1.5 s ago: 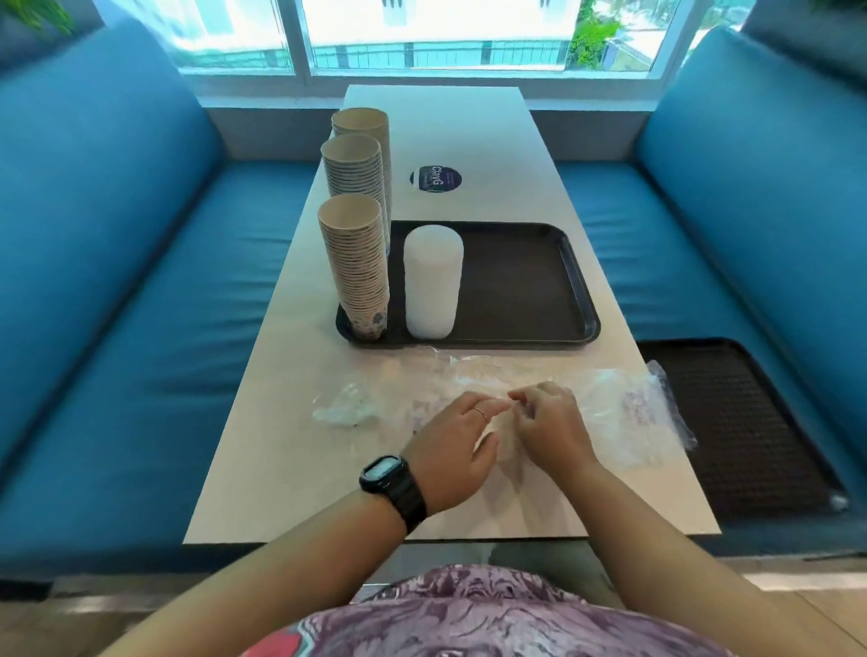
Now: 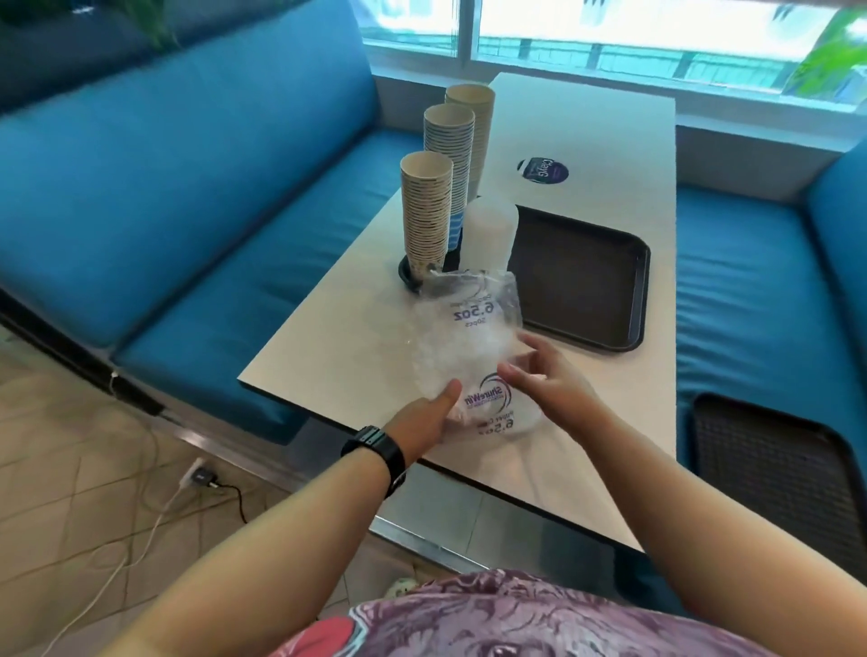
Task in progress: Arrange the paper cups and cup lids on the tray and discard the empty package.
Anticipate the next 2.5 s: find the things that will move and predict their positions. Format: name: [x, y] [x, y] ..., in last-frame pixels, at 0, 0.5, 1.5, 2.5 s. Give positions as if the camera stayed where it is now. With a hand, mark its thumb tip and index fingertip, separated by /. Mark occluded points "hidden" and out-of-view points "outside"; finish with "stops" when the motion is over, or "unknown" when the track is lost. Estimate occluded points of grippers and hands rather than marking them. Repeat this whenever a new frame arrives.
empty clear plastic cup packaging: [469, 355] [449, 365] [622, 459] hidden
left hand: [459, 380]/[458, 417] [431, 383]/[389, 357] [601, 456]/[603, 458] unknown
right hand: [488, 371]/[511, 338] [455, 383]/[508, 359] [632, 481]/[632, 446] unknown

